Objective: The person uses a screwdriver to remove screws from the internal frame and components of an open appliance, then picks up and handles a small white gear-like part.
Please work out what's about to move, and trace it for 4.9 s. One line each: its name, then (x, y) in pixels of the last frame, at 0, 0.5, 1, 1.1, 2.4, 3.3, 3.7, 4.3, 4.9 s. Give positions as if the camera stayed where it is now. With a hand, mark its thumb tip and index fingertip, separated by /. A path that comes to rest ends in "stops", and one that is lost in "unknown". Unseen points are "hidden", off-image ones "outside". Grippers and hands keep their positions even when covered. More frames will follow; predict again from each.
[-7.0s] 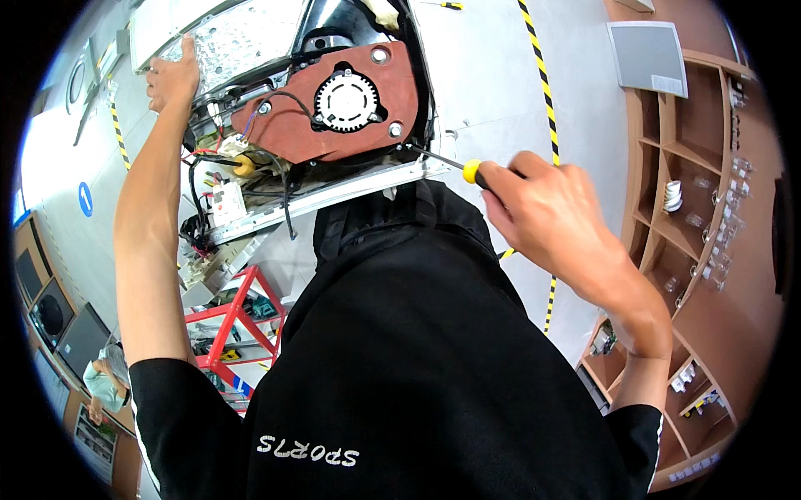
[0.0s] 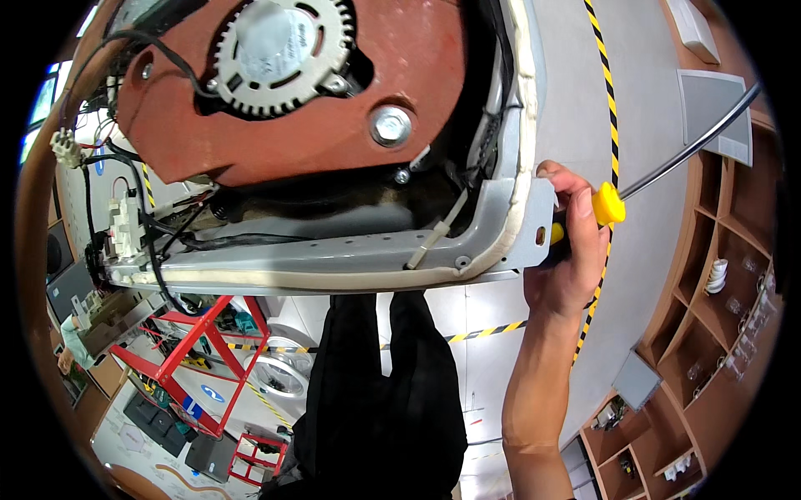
long screwdriver with yellow and black handle: (619, 197) (615, 192) (651, 62) (632, 16) outside outside outside outside outside
right hand: (577, 194)/(548, 182) (574, 191)/(555, 182) (593, 50)/(590, 69) (556, 6)/(575, 26) outside outside outside outside outside

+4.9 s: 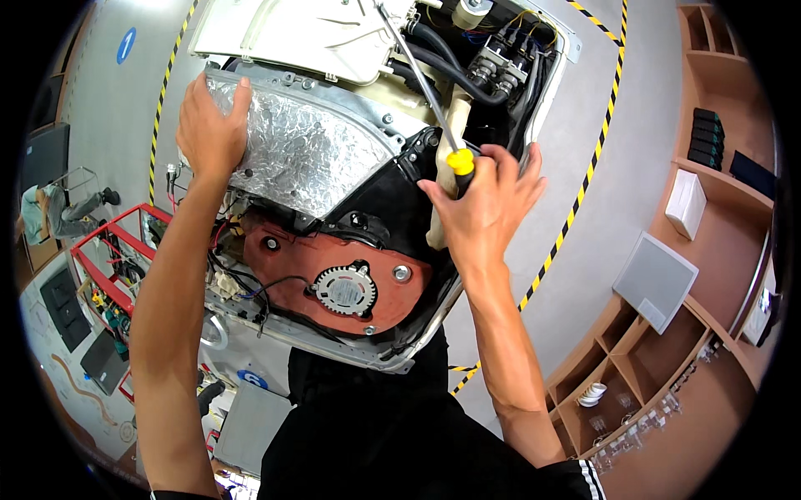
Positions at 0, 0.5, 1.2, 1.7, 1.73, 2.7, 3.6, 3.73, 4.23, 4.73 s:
long screwdriver with yellow and black handle: (456, 150) (478, 152) (568, 233) (530, 282) (532, 280) (524, 239) (455, 196) (449, 197) (450, 197) (468, 193)
small silver screw: hidden hidden (668, 67) (430, 179) (431, 178) (439, 177) (412, 181) (407, 182) (386, 186) (404, 185)
right hand: (435, 184)/(474, 165) (466, 181)/(483, 170) (510, 237)/(529, 231) (538, 307)/(549, 285) (540, 306)/(551, 283) (560, 276)/(555, 242) (493, 242)/(486, 196) (507, 251)/(500, 203) (507, 244)/(498, 200) (528, 242)/(534, 190)

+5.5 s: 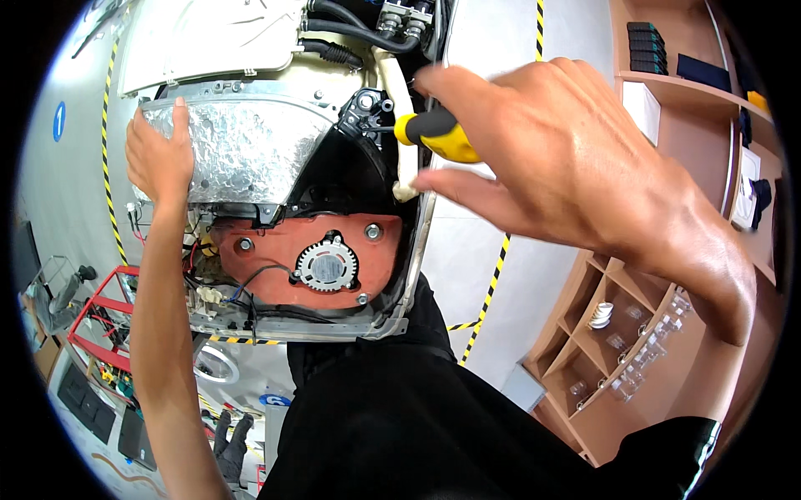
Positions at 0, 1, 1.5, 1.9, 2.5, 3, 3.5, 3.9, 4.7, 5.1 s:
long screwdriver with yellow and black handle: (407, 129) (394, 135) (399, 120) (395, 127) (400, 123) (401, 124) (395, 125) (388, 123) (398, 135) (399, 138)
right hand: (459, 150)/(464, 113) (440, 159)/(448, 125) (433, 139)/(455, 96) (419, 145)/(436, 108) (442, 151)/(427, 91) (438, 126)/(421, 89) (414, 155)/(456, 117) (463, 155)/(434, 128) (453, 143)/(450, 127) (467, 149)/(466, 150)

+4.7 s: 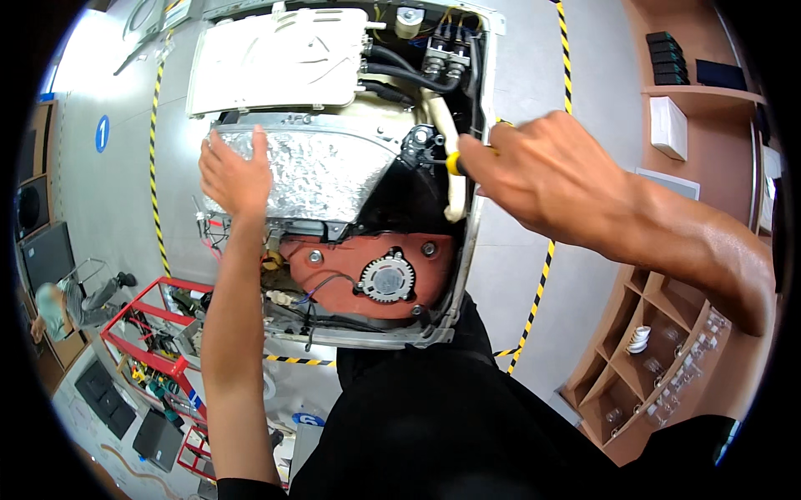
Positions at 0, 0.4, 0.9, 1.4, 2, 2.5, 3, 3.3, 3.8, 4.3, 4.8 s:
long screwdriver with yellow and black handle: (456, 164) (456, 166) (470, 167) (611, 190) (485, 134) (449, 215) (469, 218) (472, 217) (488, 212) (495, 250) (421, 265)
left hand: (259, 131)/(211, 131) (261, 132)/(213, 131) (265, 130)/(217, 131) (248, 133)/(205, 133) (253, 134)/(207, 133) (258, 132)/(210, 131) (256, 132)/(210, 131) (254, 132)/(209, 131) (258, 129)/(211, 128) (253, 127)/(204, 128) (239, 128)/(198, 132)
right hand: (498, 170)/(495, 157) (509, 174)/(508, 175) (514, 176)/(526, 167) (617, 237)/(571, 197) (453, 167)/(498, 150) (466, 219)/(447, 194) (494, 209)/(471, 193) (502, 205)/(477, 192) (517, 211)/(481, 190) (516, 247)/(476, 216) (433, 276)/(423, 231)

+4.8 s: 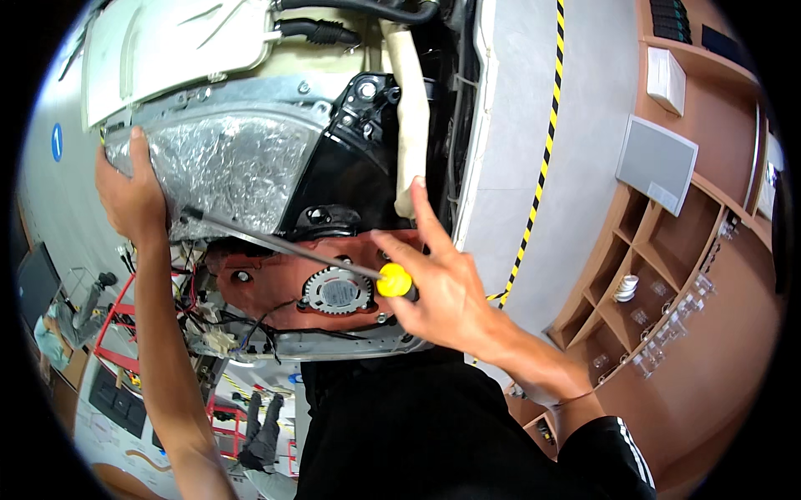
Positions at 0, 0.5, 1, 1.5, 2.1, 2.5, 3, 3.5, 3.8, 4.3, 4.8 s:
long screwdriver with yellow and black handle: (380, 276) (349, 286) (390, 251) (457, 266) (458, 261) (379, 317) (393, 357) (385, 368) (388, 359) (386, 358) (414, 353)
small silver screw: hidden hidden hidden hidden hidden (217, 251) (232, 323) (231, 337) (236, 322) (228, 289) (214, 266)
left hand: (137, 130)/(101, 147) (127, 133)/(95, 149) (150, 133)/(109, 147) (173, 71)/(158, 63) (172, 22)/(173, 23) (199, 248)/(211, 226) (220, 325)/(221, 314) (222, 336)/(222, 332) (228, 324)/(233, 316) (226, 302)/(235, 278) (197, 263)/(209, 253)
right hand: (398, 286)/(380, 232) (386, 287)/(367, 246) (409, 268)/(396, 216) (432, 280)/(430, 255) (427, 280)/(433, 249) (366, 339)/(374, 304) (380, 377)/(392, 351) (372, 387)/(386, 359) (376, 379)/(392, 347) (381, 380)/(386, 343) (494, 399)/(465, 359)

